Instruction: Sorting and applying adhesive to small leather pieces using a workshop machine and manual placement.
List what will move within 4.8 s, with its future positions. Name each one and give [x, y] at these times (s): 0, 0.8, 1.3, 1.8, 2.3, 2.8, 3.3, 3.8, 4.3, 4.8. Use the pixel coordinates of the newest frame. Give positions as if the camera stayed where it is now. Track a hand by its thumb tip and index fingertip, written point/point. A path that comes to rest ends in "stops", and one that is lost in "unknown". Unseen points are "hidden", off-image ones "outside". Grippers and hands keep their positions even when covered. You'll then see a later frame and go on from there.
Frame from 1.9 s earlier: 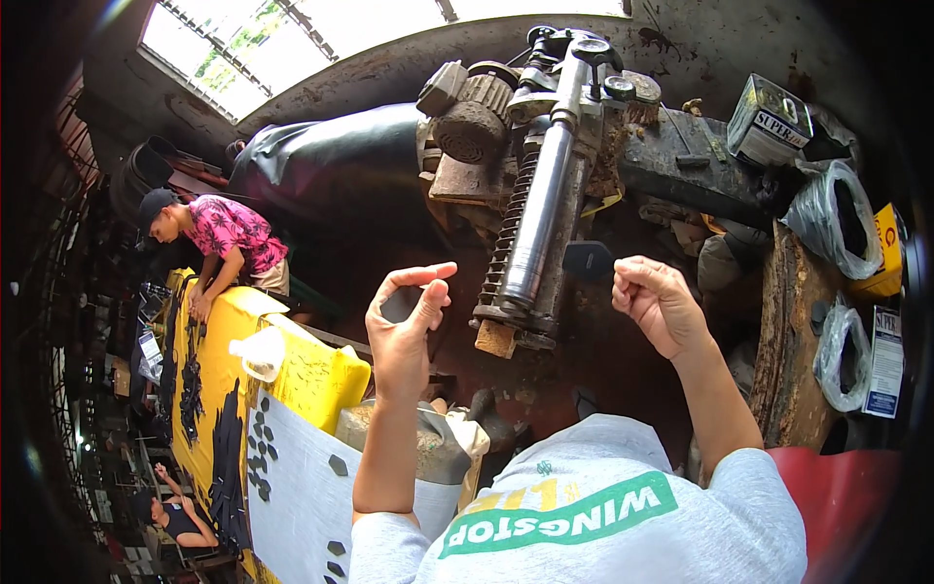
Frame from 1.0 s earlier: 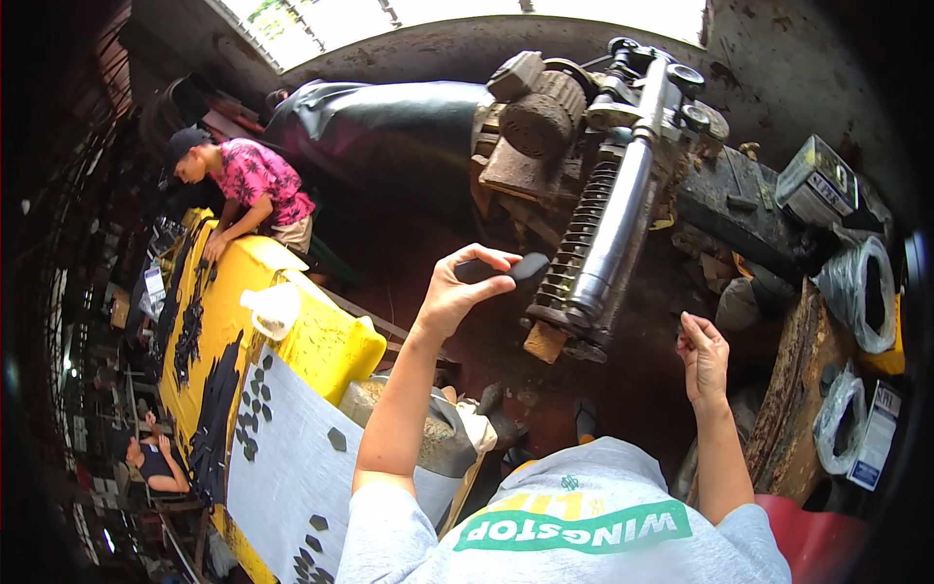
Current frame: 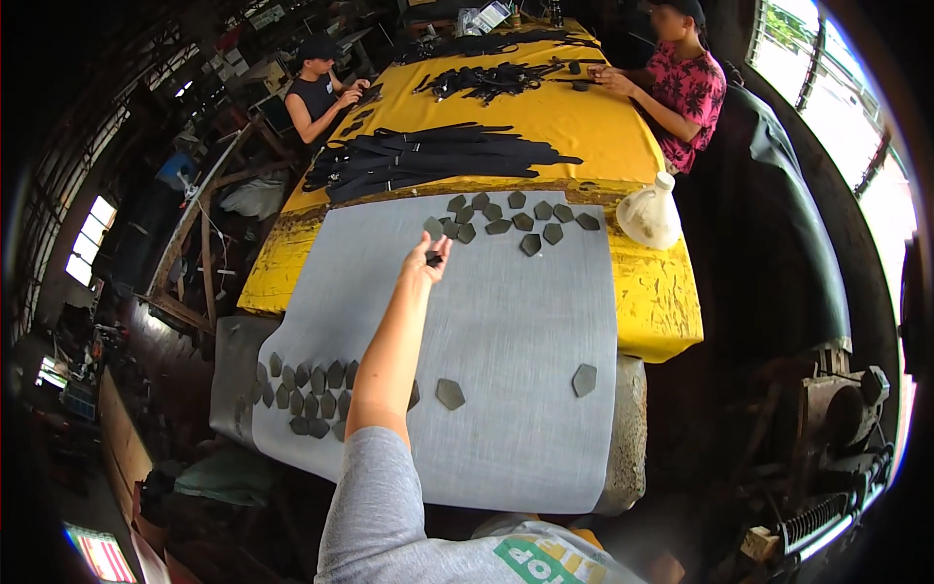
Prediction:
dark pentagonal leather piece: [433, 228] [436, 208] stops
dark pentagonal leather piece: hidden hidden [526, 275] [727, 492] [780, 576] [791, 524] [821, 465] [810, 536] [794, 573] [795, 547]
dark pentagonal leather piece: [433, 258] [478, 276] [519, 292] [701, 501] [792, 493] [794, 493] [790, 472] [765, 561] [799, 505] [793, 491]
left hand: [426, 226]/[439, 236] [429, 207]/[425, 212] [519, 253]/[545, 262] [746, 459]/[745, 495] [795, 517]/[800, 507] [783, 522]/[801, 514] [814, 466]/[814, 465] [805, 529]/[797, 547] [807, 521]/[810, 513] [788, 518]/[801, 510]
right hand: [668, 553]/[667, 558] [660, 576]/[657, 581] [668, 502]/[669, 498] [714, 530]/[736, 519] outside [788, 569]/[788, 570] outside [788, 557]/[799, 562] outside [776, 578]/[776, 568]

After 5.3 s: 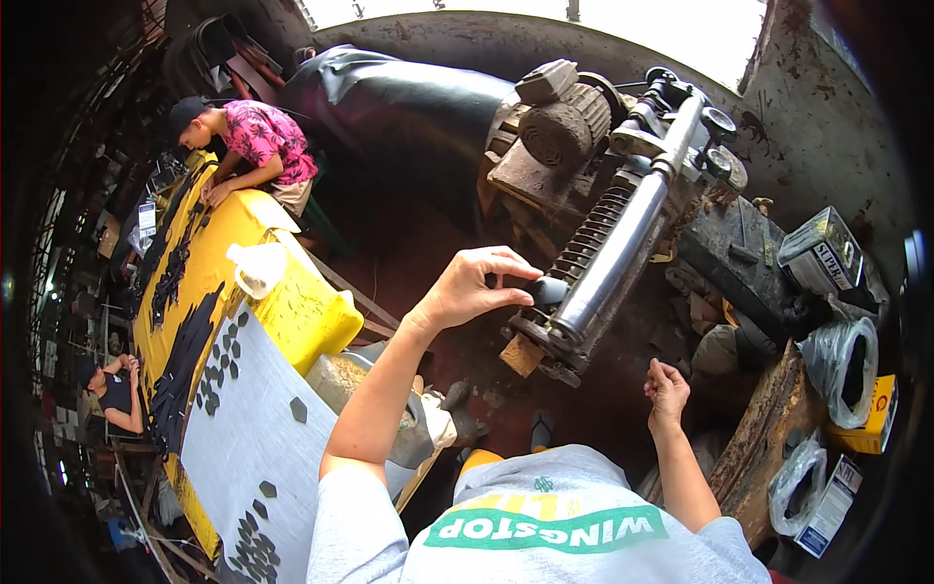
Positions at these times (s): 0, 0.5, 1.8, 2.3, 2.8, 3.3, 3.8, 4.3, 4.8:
dark pentagonal leather piece: [547, 289] [555, 292] [259, 307] [190, 418] stops
dark pentagonal leather piece: [492, 280] [522, 282] [277, 339] [210, 434] hidden hidden hidden hidden hidden
left hand: [531, 304]/[544, 273] [550, 308]/[558, 275] [263, 304]/[281, 295] [198, 416]/[203, 420] [201, 412]/[204, 415] [194, 411]/[197, 413] [195, 430]/[198, 427] [198, 426]/[199, 422] [197, 417]/[195, 413]
right hand: [655, 361]/[654, 366] [603, 399]/[602, 404] [566, 414]/[569, 418] [548, 434]/[550, 435] [534, 457]/[542, 457] [540, 455]/[549, 455] [548, 449]/[555, 453] [563, 447]/[568, 450] [560, 445]/[564, 450]

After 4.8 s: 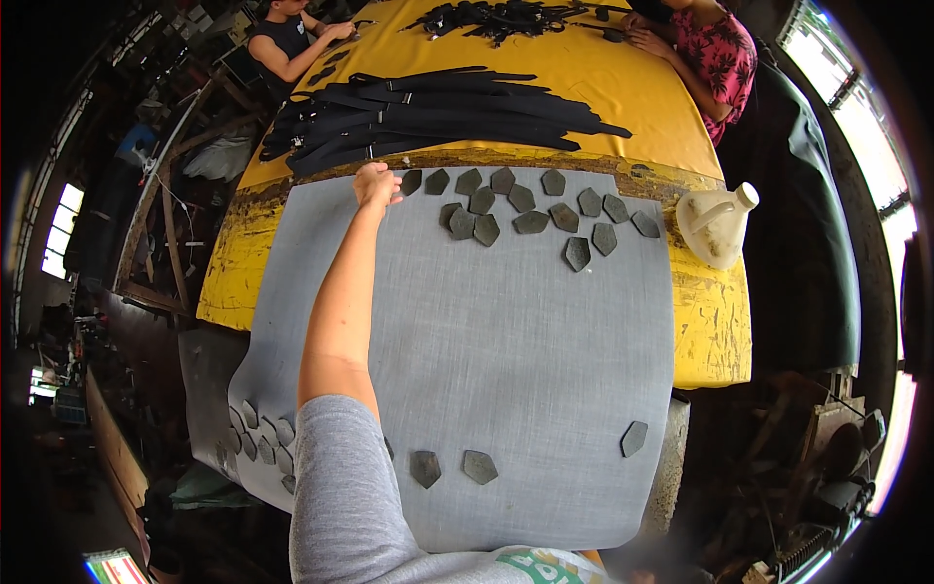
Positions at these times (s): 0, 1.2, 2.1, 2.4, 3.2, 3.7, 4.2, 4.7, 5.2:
dark pentagonal leather piece: hidden hidden hidden hidden hidden [473, 260] [644, 450] [722, 556] hidden
dark pentagonal leather piece: hidden hidden hidden hidden [460, 217] [474, 250] [676, 451] [738, 548] outside
dark pentagonal leather piece: hidden [439, 223] [380, 178] [385, 181] [386, 178] [386, 178] [386, 178] [386, 178] hidden
left hand: [387, 175]/[386, 166] [438, 241]/[436, 208] [380, 195]/[377, 165] [380, 182]/[380, 170] [475, 236]/[455, 219] [507, 227]/[498, 233] [663, 437]/[681, 433] [750, 535]/[756, 526] outside
right hand: [634, 568]/[628, 571] [657, 540]/[660, 543] [567, 411]/[573, 394] [538, 312]/[534, 298] [614, 416]/[610, 404] [684, 435]/[682, 421] [682, 486]/[702, 475] [737, 570]/[752, 564] outside

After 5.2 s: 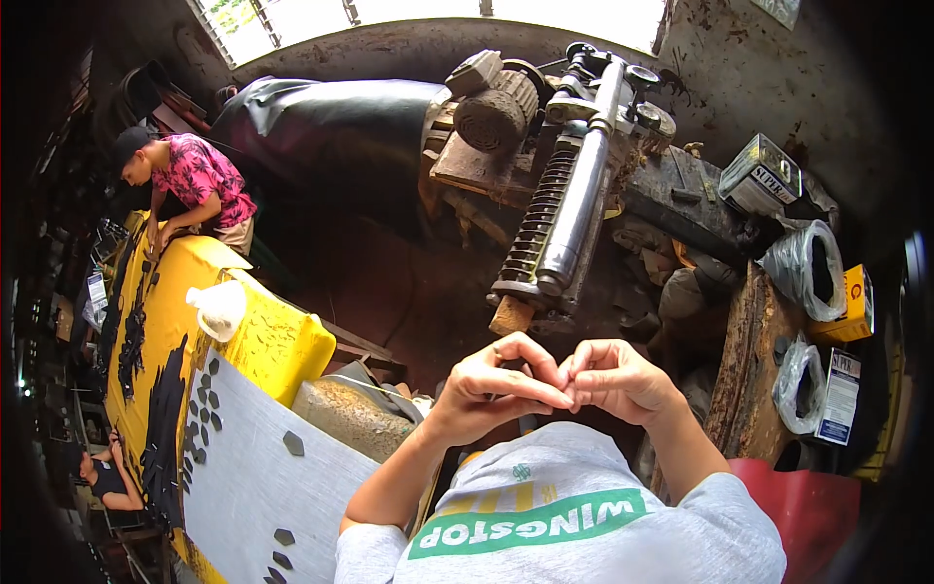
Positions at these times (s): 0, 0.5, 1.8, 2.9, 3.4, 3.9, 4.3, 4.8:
dark pentagonal leather piece: hidden hidden [428, 271] [546, 334] [429, 266] [452, 263] [467, 255] [355, 319]
dark pentagonal leather piece: [470, 384] [616, 342] [438, 216] [563, 246] [595, 274] [520, 257] [521, 256] [360, 256]
left hand: [549, 413]/[565, 399] [603, 364]/[614, 317] [427, 230]/[440, 226] [542, 267]/[571, 269] [472, 243]/[468, 233] [499, 272]/[501, 237] [508, 273]/[517, 241] [342, 271]/[363, 267]
right hand: [586, 378]/[575, 374] [635, 328]/[633, 324] [637, 270]/[652, 269] [596, 296]/[601, 282] [621, 283]/[632, 281] [642, 282]/[647, 279] [646, 348]/[645, 343] [641, 384]/[636, 383]

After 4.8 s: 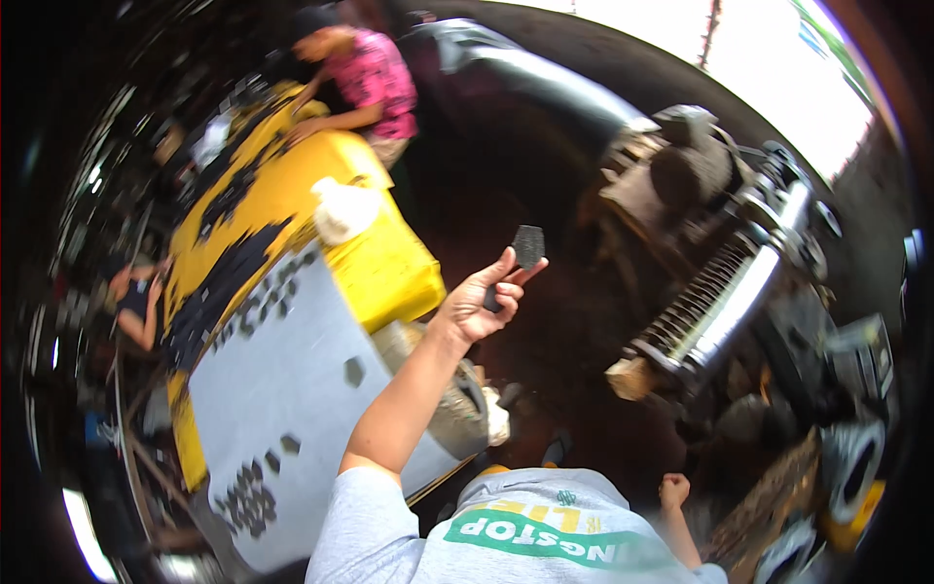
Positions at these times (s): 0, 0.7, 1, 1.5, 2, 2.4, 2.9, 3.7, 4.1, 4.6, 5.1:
dark pentagonal leather piece: [492, 299] [318, 334] [278, 341] [237, 350] [368, 352] [609, 408] [708, 388] [662, 322] [660, 289] [707, 339] [708, 386]
dark pentagonal leather piece: [528, 245] [241, 347] [241, 340] [232, 341] stops
left hand: [504, 250]/[524, 256] [245, 349]/[248, 352] [245, 342]/[246, 343] [224, 336]/[231, 333] [359, 312]/[404, 305] [589, 382]/[619, 368] [643, 316]/[650, 294] [644, 327]/[661, 306] [639, 295]/[662, 304] [684, 351]/[698, 348] [626, 308]/[623, 273]
right hand: [669, 481]/[667, 478] [599, 449]/[601, 447] [597, 467]/[603, 467] [617, 439]/[613, 434] [403, 386]/[378, 366] [640, 416]/[640, 413] [728, 392]/[725, 382] [742, 391]/[746, 384] [696, 387]/[710, 383] [703, 387]/[720, 375] [729, 400]/[725, 397]

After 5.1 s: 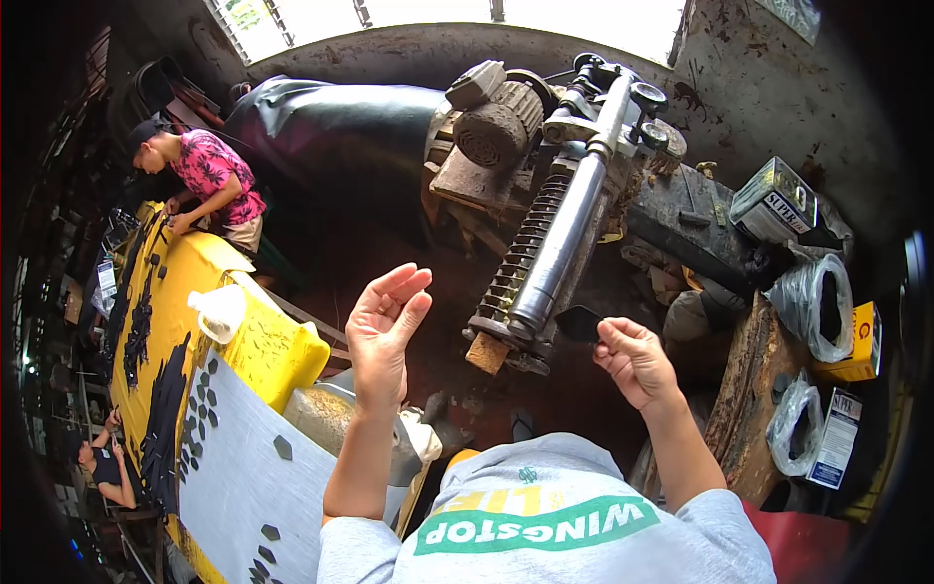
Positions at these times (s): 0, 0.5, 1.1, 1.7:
dark pentagonal leather piece: [578, 323] [499, 297] [419, 268] [217, 441]
left hand: [426, 299]/[412, 268] [477, 314]/[483, 274] [398, 276]/[413, 269] [214, 449]/[221, 446]
right hand: [609, 326]/[604, 324] [622, 315]/[621, 324] [615, 393]/[618, 396] [535, 382]/[542, 388]

